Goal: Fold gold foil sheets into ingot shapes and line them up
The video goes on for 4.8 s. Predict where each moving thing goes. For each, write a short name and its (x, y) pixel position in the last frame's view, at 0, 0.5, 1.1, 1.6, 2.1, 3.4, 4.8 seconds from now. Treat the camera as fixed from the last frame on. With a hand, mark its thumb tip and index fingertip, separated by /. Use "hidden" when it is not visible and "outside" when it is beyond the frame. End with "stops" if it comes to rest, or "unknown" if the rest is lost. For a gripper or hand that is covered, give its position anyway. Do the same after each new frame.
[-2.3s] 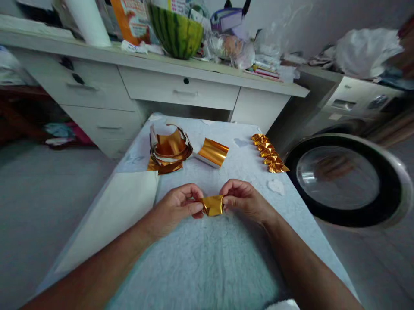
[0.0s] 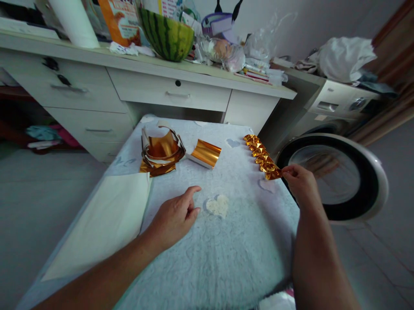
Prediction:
gold foil sheet: (206, 153) (206, 153) (206, 153) (206, 153) (206, 153) (199, 172) (204, 183)
left hand: (195, 209)/(201, 193) (195, 209)/(201, 194) (195, 210)/(203, 195) (195, 210)/(202, 195) (196, 210)/(203, 199) (187, 193)/(177, 174) (187, 193)/(189, 184)
right hand: (283, 173)/(282, 173) (285, 174)/(281, 172) (285, 173)/(282, 171) (268, 161)/(265, 160) (212, 172)/(209, 165) (215, 183)/(216, 182) (223, 172)/(225, 172)

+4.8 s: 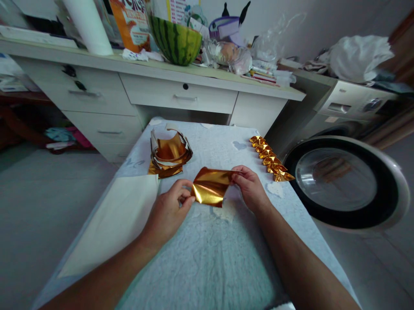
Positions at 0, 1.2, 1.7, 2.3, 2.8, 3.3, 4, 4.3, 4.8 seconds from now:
gold foil sheet: (212, 187) (213, 205) (210, 218) (210, 211) (211, 208) stops
left hand: (194, 196)/(195, 187) (196, 190)/(196, 182) (193, 207)/(201, 192) (212, 231)/(210, 217) (198, 202)/(192, 212) (196, 201)/(192, 204) (195, 200)/(194, 196) (196, 201)/(196, 199) (197, 200)/(199, 198)
right hand: (230, 175)/(232, 175) (239, 201)/(235, 200) (231, 219)/(233, 220) (229, 206)/(232, 204) (222, 197)/(227, 200) (223, 196)/(223, 197) (220, 198)/(218, 194) (221, 199)/(219, 197) (219, 202)/(215, 188)

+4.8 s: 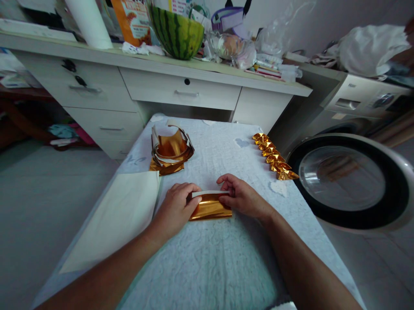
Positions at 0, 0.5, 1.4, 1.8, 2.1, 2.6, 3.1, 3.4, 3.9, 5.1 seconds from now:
gold foil sheet: (211, 206) (209, 198) (209, 198) (209, 198) (210, 198) (210, 199) (208, 199) (207, 200) (213, 198) (205, 196)
left hand: (199, 197)/(201, 196) (198, 189)/(196, 195) (198, 192)/(197, 190) (197, 192)/(196, 194) (197, 192)/(197, 193) (197, 193)/(197, 194) (196, 193)/(196, 195) (195, 194)/(197, 189) (218, 214)/(220, 203) (220, 236)/(221, 208)
right hand: (221, 200)/(217, 186) (219, 194)/(224, 194) (220, 187)/(225, 193) (220, 186)/(225, 191) (221, 185)/(225, 191) (220, 185)/(224, 191) (220, 188)/(221, 193) (219, 188)/(220, 194) (220, 189)/(221, 195) (222, 196)/(216, 194)

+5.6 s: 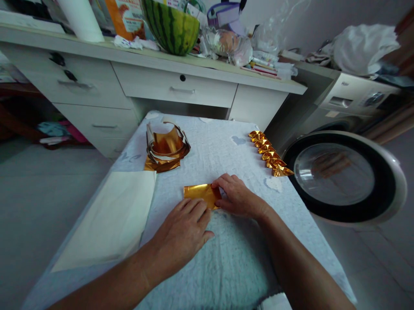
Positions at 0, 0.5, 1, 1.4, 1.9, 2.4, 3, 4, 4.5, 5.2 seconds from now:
left hand: (210, 234)/(210, 216) (197, 225)/(197, 222) (187, 228)/(189, 227) (183, 225)/(188, 223) (189, 219)/(191, 223) (196, 215)/(197, 212) (199, 210)/(200, 209) (194, 200)/(193, 206) (192, 199)/(190, 205) (192, 200)/(188, 204)
right hand: (218, 202)/(213, 191) (202, 207)/(213, 191) (204, 207)/(212, 189) (219, 206)/(214, 191) (229, 200)/(217, 186) unknown

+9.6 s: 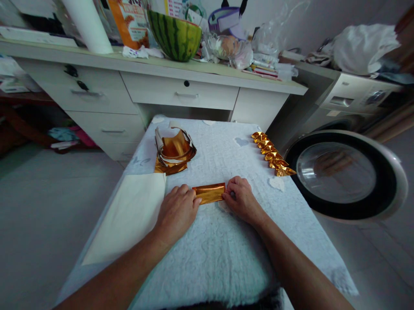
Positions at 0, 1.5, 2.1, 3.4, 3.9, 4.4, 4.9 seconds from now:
left hand: (198, 198)/(194, 202) (201, 203)/(210, 200) (200, 213)/(210, 208) (196, 216)/(201, 212) (193, 217)/(198, 215) (191, 218)/(198, 216) (197, 208)/(197, 213)
right hand: (224, 194)/(226, 198) (224, 195)/(226, 192) (222, 197)/(217, 201) (202, 201)/(212, 195) (214, 199)/(220, 179) (226, 196)/(226, 174) (226, 193)/(223, 179)

